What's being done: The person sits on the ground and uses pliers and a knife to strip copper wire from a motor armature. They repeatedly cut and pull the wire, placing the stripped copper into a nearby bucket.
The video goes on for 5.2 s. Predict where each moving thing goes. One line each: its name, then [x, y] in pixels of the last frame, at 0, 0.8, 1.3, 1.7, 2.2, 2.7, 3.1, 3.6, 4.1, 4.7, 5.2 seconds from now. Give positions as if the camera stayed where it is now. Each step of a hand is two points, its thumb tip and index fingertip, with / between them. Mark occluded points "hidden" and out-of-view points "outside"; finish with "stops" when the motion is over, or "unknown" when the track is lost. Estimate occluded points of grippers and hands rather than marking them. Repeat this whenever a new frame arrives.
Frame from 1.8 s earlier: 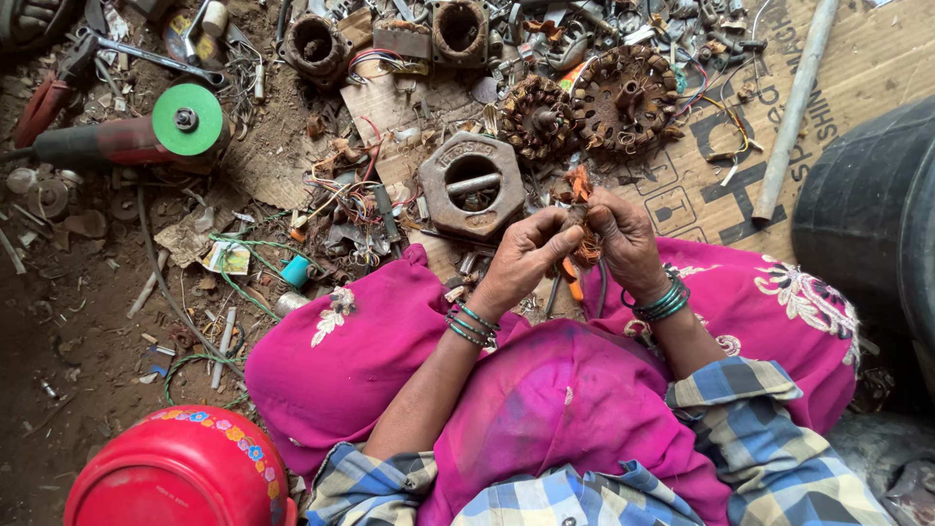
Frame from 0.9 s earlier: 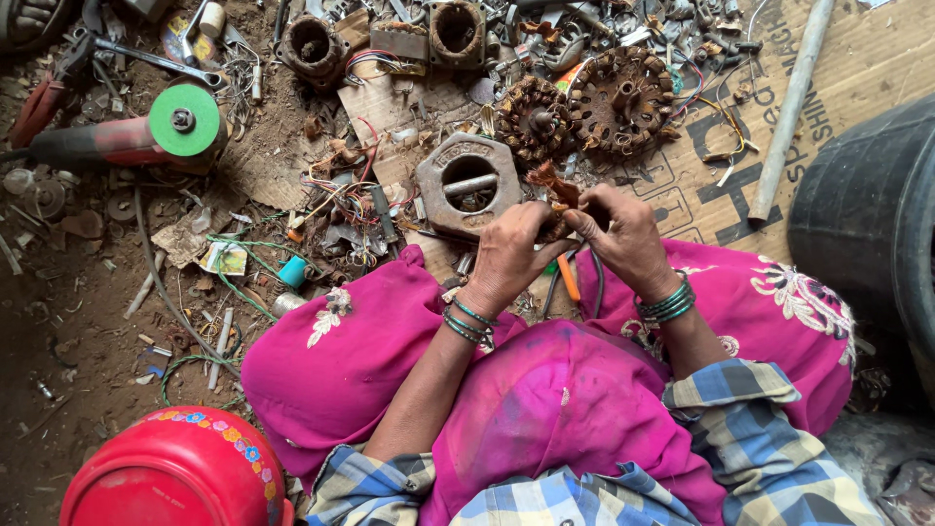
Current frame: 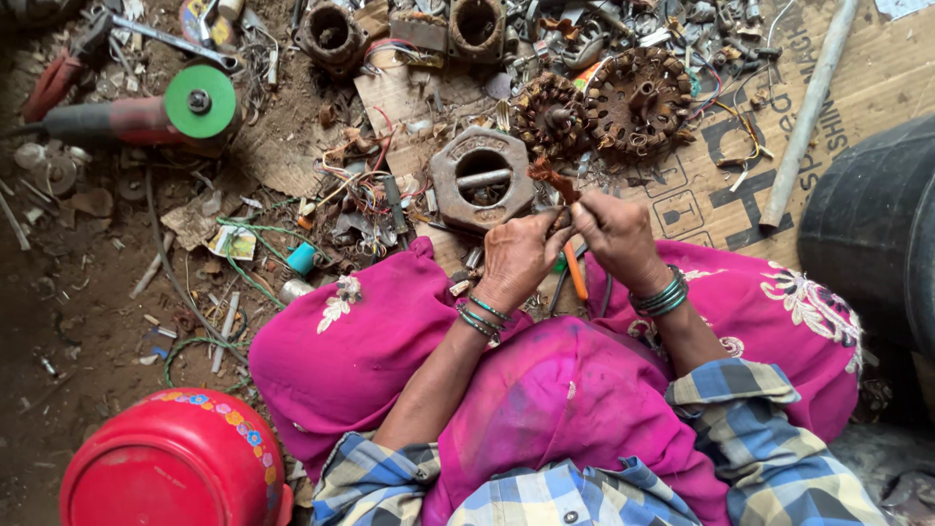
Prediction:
left hand: [571, 229]/[562, 216] [566, 225]/[543, 203] [587, 234]/[573, 216] [583, 228]/[577, 219] [565, 202]/[554, 190] [552, 199]/[546, 188] [544, 194]/[539, 208] [541, 199]/[539, 194] [548, 202]/[545, 199] [544, 198]/[539, 178] [552, 201]/[547, 196]
right hand: [575, 206]/[585, 216] [584, 208]/[583, 192] [584, 204]/[580, 201] [618, 180]/[603, 172] [578, 215]/[560, 202] [579, 211]/[571, 204] [573, 227]/[562, 214] [576, 226]/[562, 211] [558, 230]/[564, 209] [571, 217]/[564, 202] [565, 227]/[560, 206]

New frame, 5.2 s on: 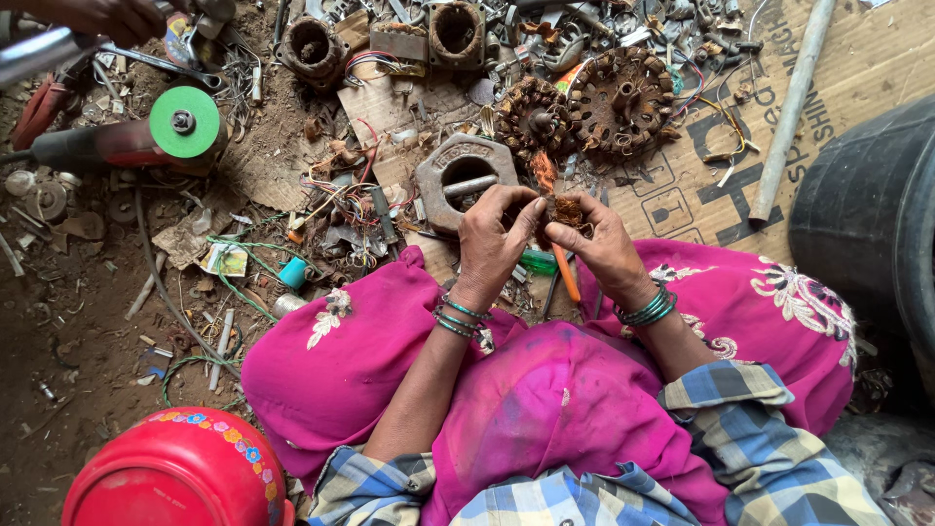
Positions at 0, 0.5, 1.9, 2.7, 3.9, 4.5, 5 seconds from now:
copper wire bundle: [555, 199] [541, 199] [566, 202] [554, 177] [555, 200] [547, 207] [498, 187]
left hand: [538, 204]/[533, 198] [531, 201]/[527, 202] [547, 207]/[542, 197] [556, 208]/[552, 182] [563, 231]/[560, 208] [562, 227]/[567, 204] [524, 195]/[516, 173]
right hand: [553, 229]/[547, 207] [560, 219]/[544, 202] [569, 218]/[559, 204] [573, 208]/[564, 184] [588, 203]/[583, 203] [582, 209]/[576, 223] [622, 172]/[617, 176]

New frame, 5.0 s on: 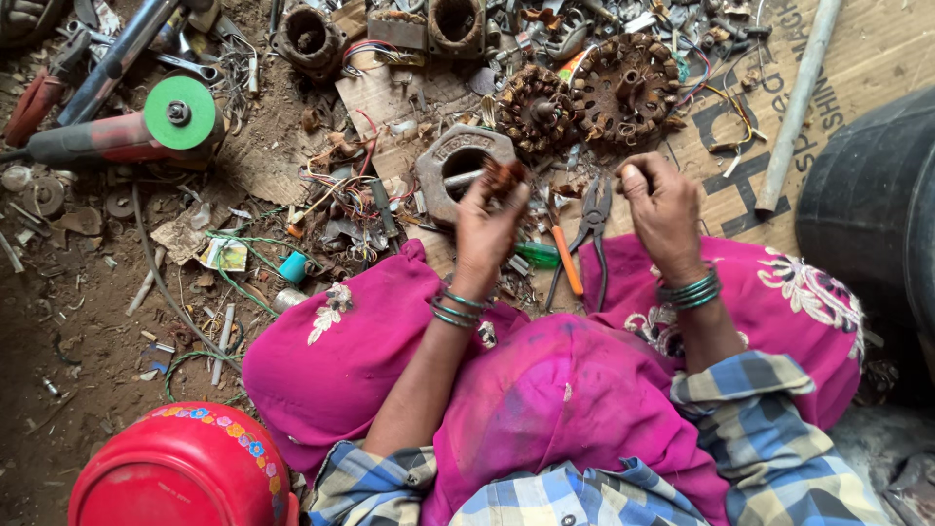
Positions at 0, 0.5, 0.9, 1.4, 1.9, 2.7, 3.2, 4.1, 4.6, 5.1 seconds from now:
copper wire bundle: [500, 183] [474, 171] [468, 169] [469, 174] [471, 172] [482, 178] [478, 180] stops
orange-handled knife: [557, 231] [557, 231] [537, 253] [549, 264] [580, 251] [602, 247] [553, 255] [532, 251] [515, 251] [490, 227]
left hand: [526, 189]/[517, 167] [496, 172]/[490, 163] [489, 172]/[486, 157] [495, 195]/[472, 181] [480, 183]/[478, 164] [481, 175]/[476, 174] [477, 184]/[473, 181] [481, 189]/[476, 194] stops
right hand: [625, 166]/[620, 170] [573, 226]/[604, 229] [555, 254]/[568, 245] [571, 233]/[561, 220] [571, 229]/[557, 222] [571, 236]/[580, 208] [552, 248]/[557, 215] [548, 251]/[546, 209] [547, 254]/[528, 219] [545, 247]/[499, 198]

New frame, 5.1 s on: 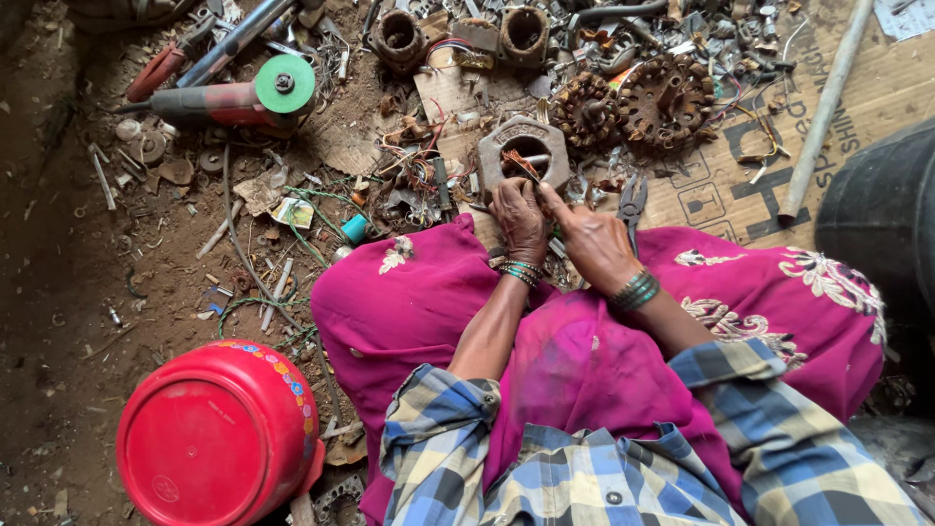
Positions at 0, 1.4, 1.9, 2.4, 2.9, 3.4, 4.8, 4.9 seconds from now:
copper wire bundle: [522, 171] [516, 171] [521, 170] [545, 188] [557, 183] [563, 184] [578, 202] [582, 206]
orange-handled knife: [542, 186] [534, 173] [542, 175] [635, 189] [625, 195] stops
left hand: [529, 181]/[524, 183] [535, 187]/[527, 188] [535, 186]/[529, 188] [528, 188]/[510, 155] [580, 229]/[541, 162] [565, 209]/[556, 182] [567, 200]/[573, 193] [579, 208]/[584, 196]
right hand: [582, 227]/[546, 179] [554, 213]/[536, 168] [566, 222]/[545, 174] [628, 212]/[638, 190] [576, 236]/[636, 176] [576, 228]/[585, 198] [625, 191]/[590, 201] [608, 192]/[589, 204]

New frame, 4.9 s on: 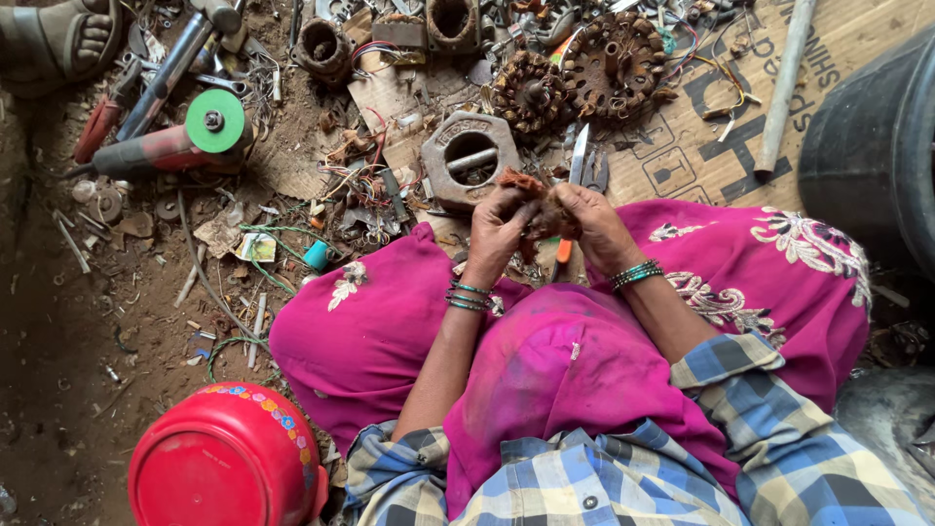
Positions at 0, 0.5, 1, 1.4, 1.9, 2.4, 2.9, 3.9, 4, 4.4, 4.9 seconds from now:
copper wire bundle: [536, 203] [537, 204] [536, 190] [542, 181] [526, 179] [545, 196] [561, 195] [564, 202] [565, 203] [558, 217] [551, 224]
left hand: [534, 205]/[538, 192] [531, 210]/[523, 197] [556, 221]/[553, 189] [554, 212]/[559, 189] [512, 196]/[529, 173] [533, 204]/[547, 181] [546, 218]/[541, 176] [548, 223]/[552, 187] [550, 227]/[552, 192] [539, 210]/[554, 194] [548, 232]/[545, 215]
right hand: [560, 185]/[543, 200] [555, 206]/[551, 207] [552, 206]/[542, 196] [568, 194]/[557, 188] [579, 176]/[573, 162] [560, 198]/[545, 189] [574, 179]/[565, 176] [596, 167]/[574, 178] [593, 160]/[580, 157] [571, 193]/[560, 177] [556, 208]/[564, 200]

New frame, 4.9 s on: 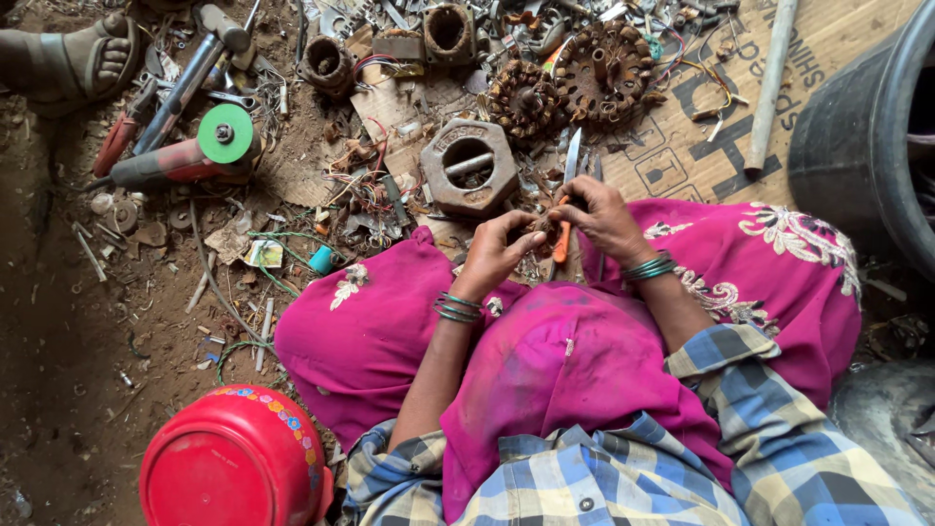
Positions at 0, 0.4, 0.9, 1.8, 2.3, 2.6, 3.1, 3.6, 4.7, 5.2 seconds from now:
copper wire bundle: [546, 228] [541, 216] [541, 178] [547, 185] [529, 185] [538, 163] [542, 130] [539, 151] [537, 140] [534, 174]
left hand: [543, 235]/[540, 219] [540, 225]/[530, 213] [527, 214]/[524, 199] [539, 214]/[534, 189] [520, 201]/[512, 188] [511, 183]/[525, 176] [530, 167]/[522, 143] [512, 163]/[527, 160] [522, 170]/[530, 126] [503, 167]/[518, 129]
right hand: [550, 211]/[559, 205] [543, 200]/[553, 192] [547, 194]/[551, 187] [560, 188]/[558, 193] [539, 199]/[541, 202] [559, 176]/[554, 177] [549, 136]/[542, 150] [563, 154]/[554, 163] [553, 137]/[541, 147] [549, 152]/[549, 161]

